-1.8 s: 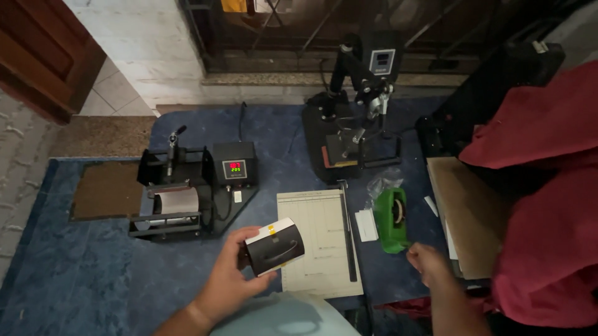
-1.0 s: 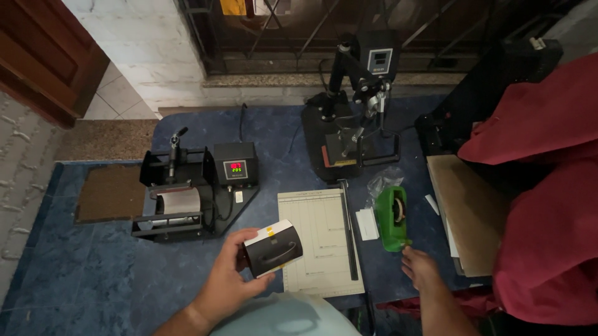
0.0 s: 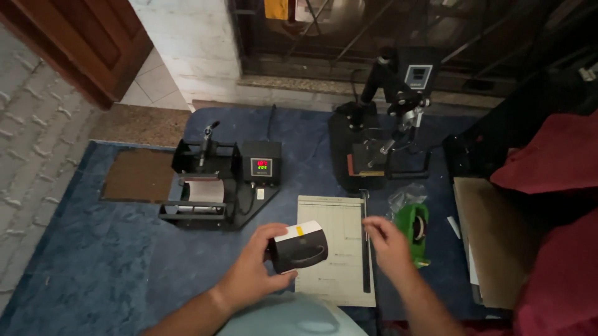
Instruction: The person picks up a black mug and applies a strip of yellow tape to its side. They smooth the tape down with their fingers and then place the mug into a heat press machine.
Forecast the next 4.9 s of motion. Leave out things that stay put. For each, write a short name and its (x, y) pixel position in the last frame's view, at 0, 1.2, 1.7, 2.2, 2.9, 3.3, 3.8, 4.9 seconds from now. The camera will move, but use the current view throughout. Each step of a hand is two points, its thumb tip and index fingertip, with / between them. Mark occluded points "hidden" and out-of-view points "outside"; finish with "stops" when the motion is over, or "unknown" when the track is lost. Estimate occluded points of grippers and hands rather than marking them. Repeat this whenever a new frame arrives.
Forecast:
black mug wrapped in white paper: (299, 248) (287, 265) (287, 266) (291, 267) (292, 265) (292, 266) (294, 267) (297, 271)
strip of yellow tape: hidden (283, 249) (282, 250) (284, 255) (286, 253) (287, 253) (293, 255) (299, 258)
left hand: (294, 275)/(286, 233) (285, 285)/(280, 244) (284, 287)/(281, 246) (286, 289)/(282, 249) (288, 288)/(283, 247) (288, 288)/(283, 248) (290, 293)/(284, 251) (292, 297)/(287, 256)
right hand: (368, 228)/(362, 222) (288, 242)/(267, 216) (284, 246)/(272, 212) (284, 252)/(279, 208) (289, 251)/(279, 211) (290, 252)/(281, 210) (300, 255)/(293, 209) (308, 252)/(304, 215)

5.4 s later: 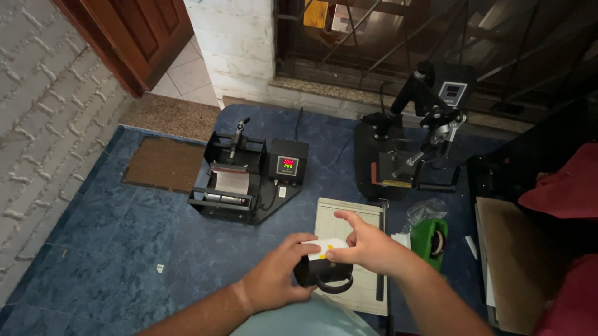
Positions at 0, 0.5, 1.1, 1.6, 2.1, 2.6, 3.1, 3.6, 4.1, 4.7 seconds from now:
black mug wrapped in white paper: (323, 267) (324, 268) (325, 265) (326, 267) (325, 264) (326, 264) (324, 267) (311, 267) (278, 268) (181, 279)
strip of yellow tape: (324, 257) (325, 256) (326, 256) (330, 257) (324, 256) (327, 256) (326, 257) (314, 258) (281, 257) (186, 266)
left hand: (315, 288)/(320, 249) (316, 288)/(320, 249) (318, 289)/(318, 249) (319, 290)/(320, 251) (317, 288)/(318, 249) (317, 289)/(317, 250) (315, 292)/(315, 252) (303, 293)/(302, 254) (271, 295)/(267, 255) (173, 310)/(173, 262)
right hand: (328, 255)/(334, 214) (316, 256)/(330, 217) (332, 250)/(330, 218) (339, 251)/(336, 210) (326, 254)/(330, 215) (337, 250)/(334, 217) (342, 250)/(335, 219) (339, 245)/(335, 221) (309, 260)/(309, 233) (208, 291)/(208, 282)

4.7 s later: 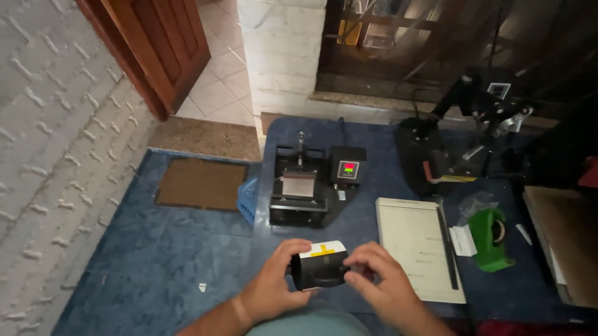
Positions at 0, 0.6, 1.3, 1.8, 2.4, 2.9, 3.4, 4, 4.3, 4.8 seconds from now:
black mug wrapped in white paper: (320, 265) (332, 246) (348, 231) (340, 230) (343, 232) (347, 246) (344, 244) (343, 247) (342, 247) (343, 241)
strip of yellow tape: (321, 253) (336, 233) (361, 218) (348, 214) (349, 219) (349, 252) (346, 252) (343, 250) stops
left hand: (316, 293)/(310, 250) (329, 270)/(324, 229) (332, 252)/(323, 209) (319, 244)/(322, 231) (327, 258)/(321, 237) (330, 257)/(325, 237) (325, 245)/(323, 243) (323, 241)/(322, 243) (322, 238)/(319, 243) (317, 241)/(318, 246)
right hand: (348, 274)/(344, 265) (344, 262)/(347, 258) (365, 235)/(365, 239) (351, 229)/(353, 237) (347, 249)/(353, 248) (355, 227)/(353, 238) (348, 232)/(349, 243) (348, 224)/(349, 237) stops

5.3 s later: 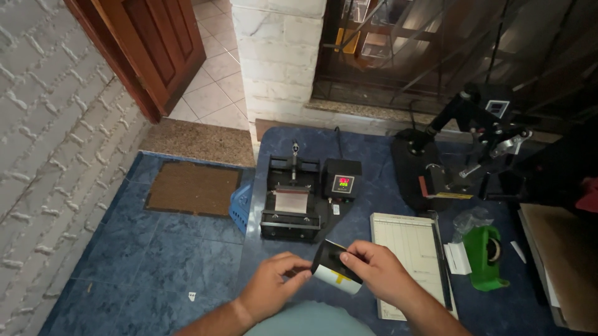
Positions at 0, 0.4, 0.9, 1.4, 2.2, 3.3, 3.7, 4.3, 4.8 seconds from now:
black mug wrapped in white paper: (336, 266) (331, 251) (315, 242) (315, 244) (334, 231) (338, 209) (334, 206) (327, 207) (316, 206)
strip of yellow tape: (342, 276) (336, 236) (322, 243) (320, 250) (339, 220) (341, 200) (337, 197) (329, 197) hidden
left hand: (308, 273)/(315, 267) (309, 272)/(314, 255) (285, 237)/(287, 228) (296, 247)/(293, 229) (285, 257)/(287, 248) (260, 264)/(265, 261) stops
right hand: (343, 254)/(347, 267) (340, 254)/(342, 261) (324, 279)/(325, 272) (321, 287)/(321, 276) (346, 238)/(344, 236) (343, 206)/(345, 209) (339, 204)/(339, 205) (333, 205)/(335, 207) (323, 205)/(325, 206)

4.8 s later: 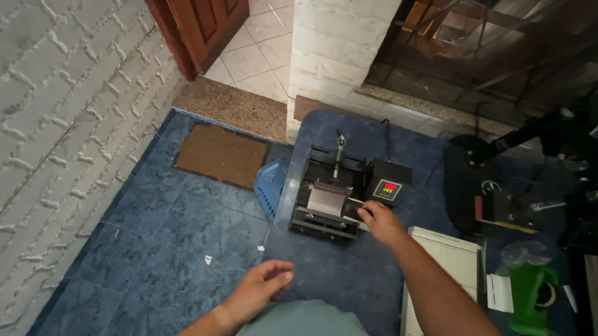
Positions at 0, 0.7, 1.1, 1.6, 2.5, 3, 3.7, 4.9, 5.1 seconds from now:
black mug wrapped in white paper: (354, 211) (341, 207) (328, 203) (323, 203) (330, 205) stops
mug heat press clamp lever: (341, 141) (341, 141) (341, 141) (341, 141) (341, 141) (341, 141) (343, 140) (339, 150) (339, 155)
left hand: (290, 274)/(294, 268) (288, 275)/(292, 270) (284, 274)/(289, 269) (281, 273)/(286, 269) (287, 259)/(290, 256) (319, 206)/(324, 195) (325, 204)/(324, 204) (309, 231)/(299, 199) (310, 230)/(301, 197)
right hand: (360, 210)/(361, 210) (346, 207)/(347, 209) (333, 204)/(335, 206) (327, 202)/(328, 205) (337, 187)/(337, 186) (356, 126)/(355, 134) (340, 131)/(340, 131) (344, 148)/(331, 143) (336, 160)/(325, 161)

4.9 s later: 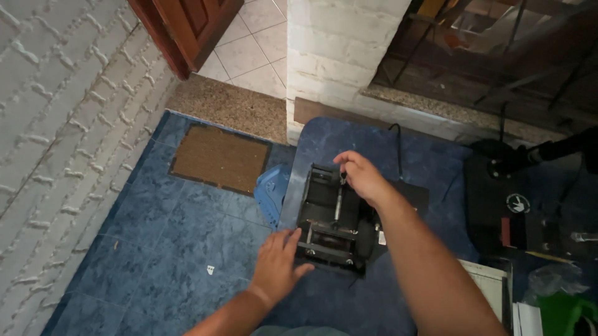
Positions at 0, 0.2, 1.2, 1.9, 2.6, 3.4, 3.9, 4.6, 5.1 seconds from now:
left hand: (312, 266)/(299, 230) (313, 265)/(301, 227) (301, 266)/(294, 230) (263, 304)/(255, 276) (298, 278)/(295, 249) (300, 261)/(299, 251) (297, 260)/(297, 249) (276, 330)/(275, 298) outside/(275, 310)
right hand: (350, 169)/(335, 163) (341, 180)/(329, 181) (392, 237)/(385, 229) (393, 244)/(395, 231) (396, 235)/(412, 223) (397, 231)/(407, 234) (396, 237)/(406, 230) (409, 301)/(419, 294) (409, 333)/(415, 325)

